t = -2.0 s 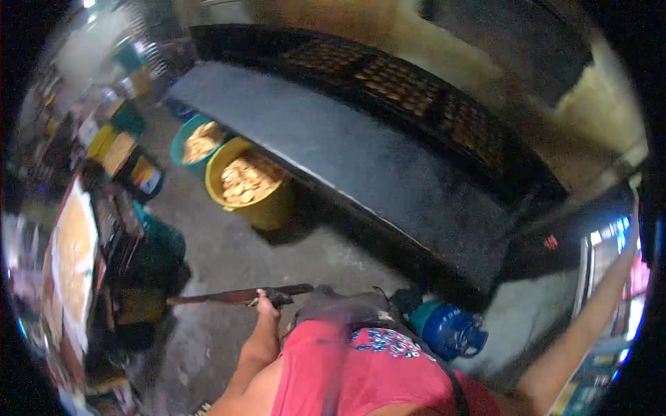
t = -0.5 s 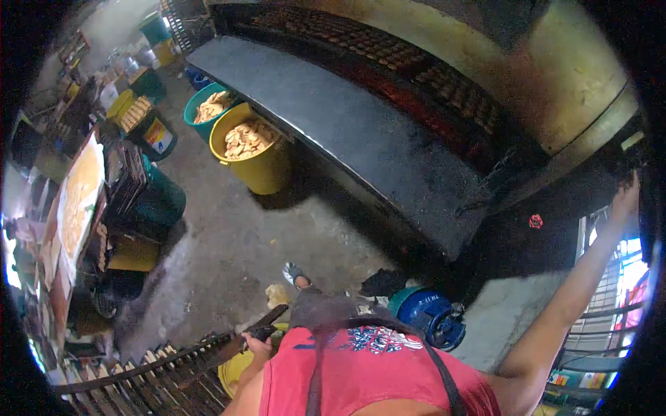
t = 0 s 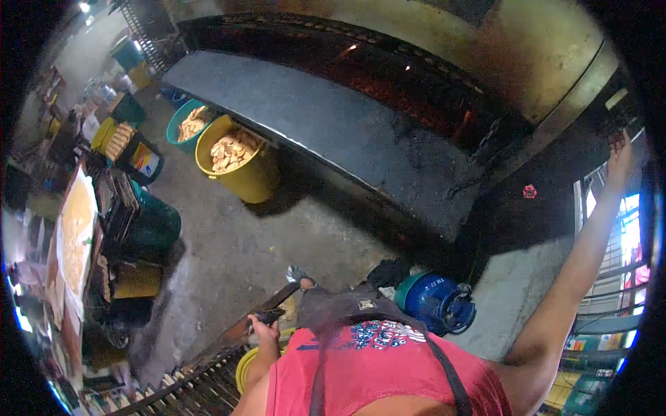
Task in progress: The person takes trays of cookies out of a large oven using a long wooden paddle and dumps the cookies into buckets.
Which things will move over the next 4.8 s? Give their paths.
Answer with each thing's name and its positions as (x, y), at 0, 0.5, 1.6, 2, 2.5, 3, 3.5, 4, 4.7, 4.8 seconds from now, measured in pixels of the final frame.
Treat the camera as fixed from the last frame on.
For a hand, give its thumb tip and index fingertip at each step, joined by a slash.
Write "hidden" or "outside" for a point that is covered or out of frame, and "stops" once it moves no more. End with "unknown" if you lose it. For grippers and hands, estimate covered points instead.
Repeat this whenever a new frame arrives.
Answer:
long wooden paddle: (241, 330) (232, 334) (263, 102) (275, 71) (283, 59) (287, 60) (273, 60) (274, 60) (242, 129) (244, 133)
dark cloth pot holder: (266, 316) (254, 321) (230, 156) (189, 158) (181, 147) (174, 107) (267, 52) (279, 49) (206, 132) (204, 134)
metal tray of round cookies: hidden hidden (316, 41) (316, 41) (316, 41) (300, 37) (279, 39) (284, 43) (235, 78) (236, 79)
left hand: (248, 316)/(259, 311) (237, 319)/(248, 316) (224, 147)/(233, 153) (188, 154)/(192, 159) (181, 141)/(186, 149) (175, 95)/(183, 99) (267, 44)/(271, 46) (290, 37)/(294, 39) (205, 117)/(213, 124) (203, 118)/(211, 125)
right hand: (625, 134)/(623, 130) (625, 130)/(624, 131) (272, 154)/(280, 131) (272, 93)/(285, 82) (276, 63)/(287, 61) (279, 71)/(289, 66) (263, 83)/(273, 76) (262, 86)/(272, 78) (226, 169)/(236, 150) (226, 171)/(239, 154)

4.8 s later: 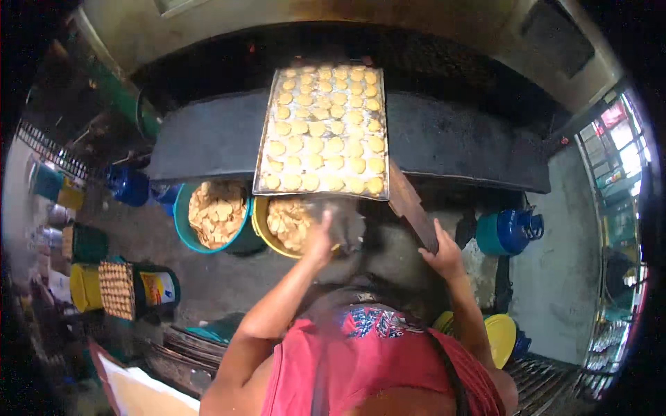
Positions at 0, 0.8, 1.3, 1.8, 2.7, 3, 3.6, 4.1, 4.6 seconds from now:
long wooden paddle: (406, 198) (398, 194) (341, 207) (257, 222) (328, 225) (520, 238) (582, 199) (587, 194) (594, 190)
dark cloth pot holder: (341, 227) (303, 262) (276, 288) (195, 323) (247, 274) (309, 264) (424, 250) (446, 254) (475, 283)
metal tray of round cookies: (326, 130) (293, 171) (217, 223) (155, 282) (182, 299) stops
left hand: (326, 208)/(332, 209) (306, 255)/(303, 245) (256, 294)/(251, 281) (187, 317)/(189, 316) (252, 268)/(253, 271) (312, 258)/(310, 255) (429, 251)/(427, 252) (452, 251)/(447, 252) (479, 278)/(475, 279)
right hand: (423, 248)/(432, 223) (432, 232)/(433, 209) (393, 231)/(383, 204) (337, 237)/(327, 216) (412, 296)/(421, 267) (498, 310)/(516, 297) (578, 229)/(583, 224) (588, 218)/(590, 211) (600, 215)/(600, 206)

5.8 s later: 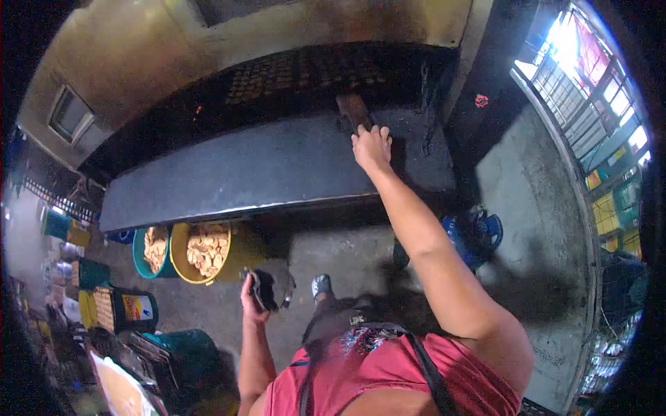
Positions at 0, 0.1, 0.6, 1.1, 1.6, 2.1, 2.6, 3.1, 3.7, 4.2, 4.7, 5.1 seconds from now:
long wooden paddle: (354, 110) (356, 115) (383, 209) (417, 261) (316, 305) (170, 281) (119, 217) (134, 172) (147, 117) (143, 176) (149, 236) (157, 273)
dark cloth pot holder: (270, 288) (274, 265) (290, 230) (300, 269) (216, 351) (131, 320) (103, 247) (116, 191) (122, 146) (95, 211) (121, 263) (145, 239)
metal tray of round cookies: (347, 73) (347, 73) (342, 131) (338, 182) (213, 254) (124, 263) (101, 206) (118, 166) (124, 128) (95, 191) (97, 224) (97, 224)
left hand: (246, 274)/(263, 270) (251, 251)/(270, 247) (273, 213)/(294, 215) (311, 272)/(315, 268) (209, 340)/(214, 335) (126, 311)/(130, 311) (100, 244)/(101, 244) (113, 188)/(116, 189) (122, 145)/(124, 144) (92, 210)/(95, 209) (119, 256)/(121, 258) (147, 238)/(149, 241)
right hand: (356, 137)/(363, 131) (359, 151)/(367, 141) (406, 274)/(411, 255) (437, 302)/(442, 280) (344, 338)/(347, 315) (183, 303)/(186, 286) (123, 227)/(126, 216) (137, 179)/(141, 172) (157, 112)/(158, 108) (146, 180)/(152, 169) (145, 260)/(154, 253) (156, 310)/(163, 308)

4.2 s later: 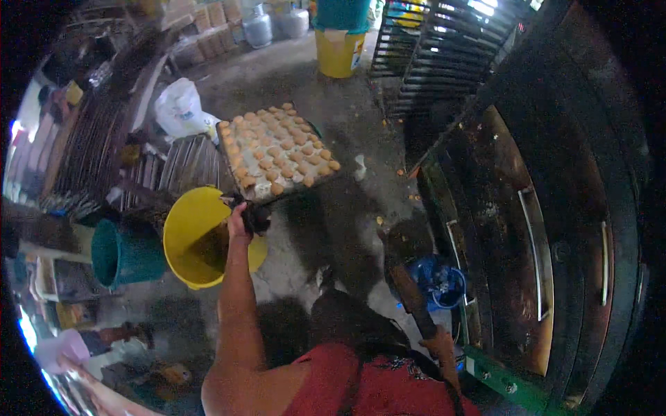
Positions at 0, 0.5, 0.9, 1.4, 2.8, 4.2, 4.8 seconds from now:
long wooden paddle: (407, 286) (349, 394) outside outside hidden hidden hidden
dark cloth pot holder: (251, 213) (239, 315) (329, 373) outside hidden hidden hidden
metal tray of round cookies: (278, 152) (233, 225) stops
left hand: (245, 204)/(251, 203) (243, 306)/(242, 305) (335, 377)/(332, 374) outside unknown
right hand: (421, 342)/(438, 326) outside outside outside unknown

